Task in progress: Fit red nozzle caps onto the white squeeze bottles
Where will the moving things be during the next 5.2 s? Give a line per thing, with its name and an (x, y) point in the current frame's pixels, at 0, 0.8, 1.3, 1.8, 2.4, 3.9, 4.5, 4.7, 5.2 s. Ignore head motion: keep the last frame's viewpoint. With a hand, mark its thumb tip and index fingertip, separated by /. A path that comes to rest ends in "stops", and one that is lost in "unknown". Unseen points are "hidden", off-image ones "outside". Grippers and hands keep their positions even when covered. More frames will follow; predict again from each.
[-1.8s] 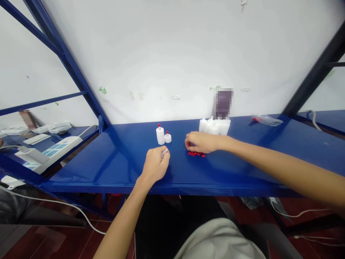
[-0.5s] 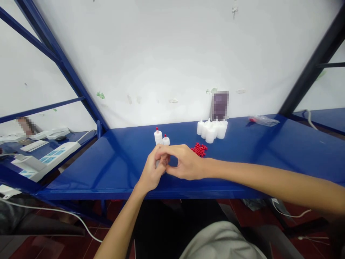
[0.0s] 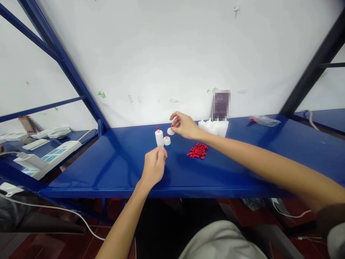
white squeeze bottle: (163, 157) (167, 151) (168, 154) (168, 158) (165, 160) (166, 160) (169, 157) (170, 158) (173, 162)
left hand: (163, 147)/(165, 158) (170, 154)/(174, 152) (171, 152)/(173, 161) (173, 153)/(173, 163) (172, 155)/(169, 165) (174, 153)/(173, 165) (172, 155)/(176, 158) (178, 157)/(182, 152) (185, 165)/(174, 167)
right hand: (173, 130)/(171, 122) (188, 154)/(189, 152) (187, 154)/(186, 153) (182, 154)/(182, 155) (172, 160)/(170, 160) (170, 128)/(165, 124) (195, 156)/(195, 158) (193, 157)/(195, 158) (179, 159)/(179, 159)

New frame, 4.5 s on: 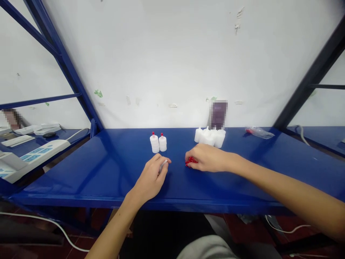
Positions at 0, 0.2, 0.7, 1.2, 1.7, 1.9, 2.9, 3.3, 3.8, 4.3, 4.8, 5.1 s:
white squeeze bottle: (163, 165) (165, 166) (168, 170) (162, 165) (165, 166) (165, 165) (163, 143) stops
white squeeze bottle: hidden hidden hidden hidden hidden hidden (207, 145) (207, 145) (212, 149) (189, 175) (180, 173) (176, 173)
left hand: (167, 163)/(171, 166) (173, 165)/(178, 160) (180, 175)/(168, 176) (163, 156)/(166, 166) (166, 160)/(162, 175) (164, 158)/(163, 172) (171, 165)/(167, 176) (175, 179)/(176, 185) (179, 187)/(183, 191) (179, 167)/(178, 159) (188, 172)/(188, 175) (183, 173)/(183, 174)
right hand: (191, 165)/(190, 167) (189, 166)/(190, 167) (174, 168)/(174, 167) (163, 168)/(158, 161) (165, 170)/(156, 159) (166, 161)/(159, 159) (172, 125)/(171, 127) (210, 138)/(211, 134) (212, 142)/(214, 142) (195, 162)/(192, 159) (203, 157)/(199, 154) (202, 157)/(201, 158)

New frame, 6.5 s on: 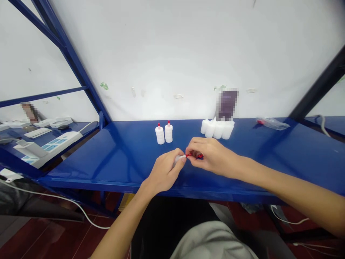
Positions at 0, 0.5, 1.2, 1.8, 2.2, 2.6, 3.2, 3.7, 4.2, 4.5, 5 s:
white squeeze bottle: (179, 159) (173, 161) (179, 137) (175, 137) stops
white nozzle top: hidden hidden hidden (174, 161) (172, 161) (170, 162) (177, 134) (158, 145) stops
red nozzle cap: (187, 155) (184, 143) (181, 132) (179, 132) stops
left hand: (185, 157)/(185, 163) (185, 157)/(175, 170) (176, 150)/(178, 165) (174, 147)/(178, 156) (178, 152)/(180, 152) (177, 159)/(175, 151) (184, 157)/(183, 167) (178, 149)/(178, 168) (180, 154)/(182, 171) (180, 153)/(182, 173) (180, 158)/(178, 172)
right hand: (191, 157)/(189, 160) (186, 161)/(179, 159) (180, 136)/(181, 132) (179, 142)/(177, 138) (174, 159)/(172, 150) (175, 164)/(173, 155) (178, 130)/(179, 128) (205, 160)/(212, 162) (207, 169)/(208, 174) (195, 162)/(190, 161) (181, 163)/(174, 158)

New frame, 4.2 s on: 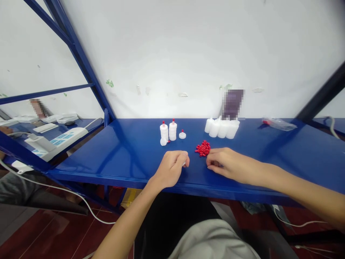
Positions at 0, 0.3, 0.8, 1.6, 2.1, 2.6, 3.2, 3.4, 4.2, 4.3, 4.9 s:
white nozzle top: (163, 142) (163, 142) (163, 142) (163, 142) (160, 143) (170, 135) (182, 129) stops
left hand: (185, 151)/(187, 168) (185, 151)/(186, 170) (185, 156)/(183, 169) (162, 146)/(163, 136) (163, 147)/(161, 141) (162, 142)/(162, 142) (177, 144)/(177, 156) (179, 148)/(179, 159) (181, 145)/(185, 161) (180, 145)/(184, 162) (181, 148)/(181, 156)
right hand: (211, 167)/(212, 172) (200, 159)/(195, 159) (186, 160)/(179, 155) (185, 128)/(183, 126) (174, 147)/(172, 143) (175, 136)/(176, 139) (184, 122)/(188, 128) (197, 140)/(199, 142) (183, 152)/(182, 150) (182, 152)/(181, 151) (178, 153)/(178, 153)

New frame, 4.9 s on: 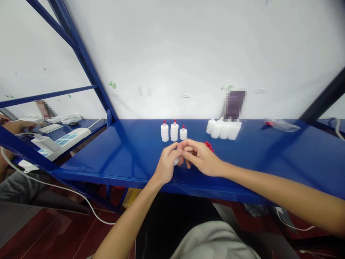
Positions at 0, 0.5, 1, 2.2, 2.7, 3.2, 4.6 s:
red nozzle cap: hidden hidden hidden (188, 142) (182, 145) (182, 145) (184, 121)
left hand: (182, 149)/(182, 157) (181, 155)/(182, 152) (179, 156)/(182, 147) (194, 153)/(191, 158) (189, 149)/(187, 157) (189, 148)/(187, 156) (191, 160)/(185, 174)
right hand: (179, 153)/(179, 154) (179, 159)/(177, 160) (188, 118)/(188, 118) (190, 141)/(190, 145) (186, 158)/(182, 149) (187, 157)/(182, 149) (221, 118)/(219, 118)

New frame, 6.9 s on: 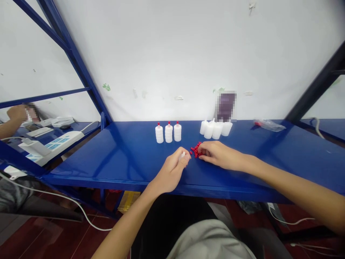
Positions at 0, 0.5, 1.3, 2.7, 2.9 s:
white squeeze bottle: (183, 156) (178, 161) (179, 166) (182, 163) (182, 164)
left hand: (188, 154)/(190, 162) (186, 156)/(179, 166) (185, 166)/(186, 162) (187, 165)/(182, 166) (189, 164)/(181, 166)
right hand: (200, 157)/(201, 158) (201, 155)/(199, 156) (203, 156)/(203, 156) (191, 160)/(191, 158) (188, 161)/(188, 158)

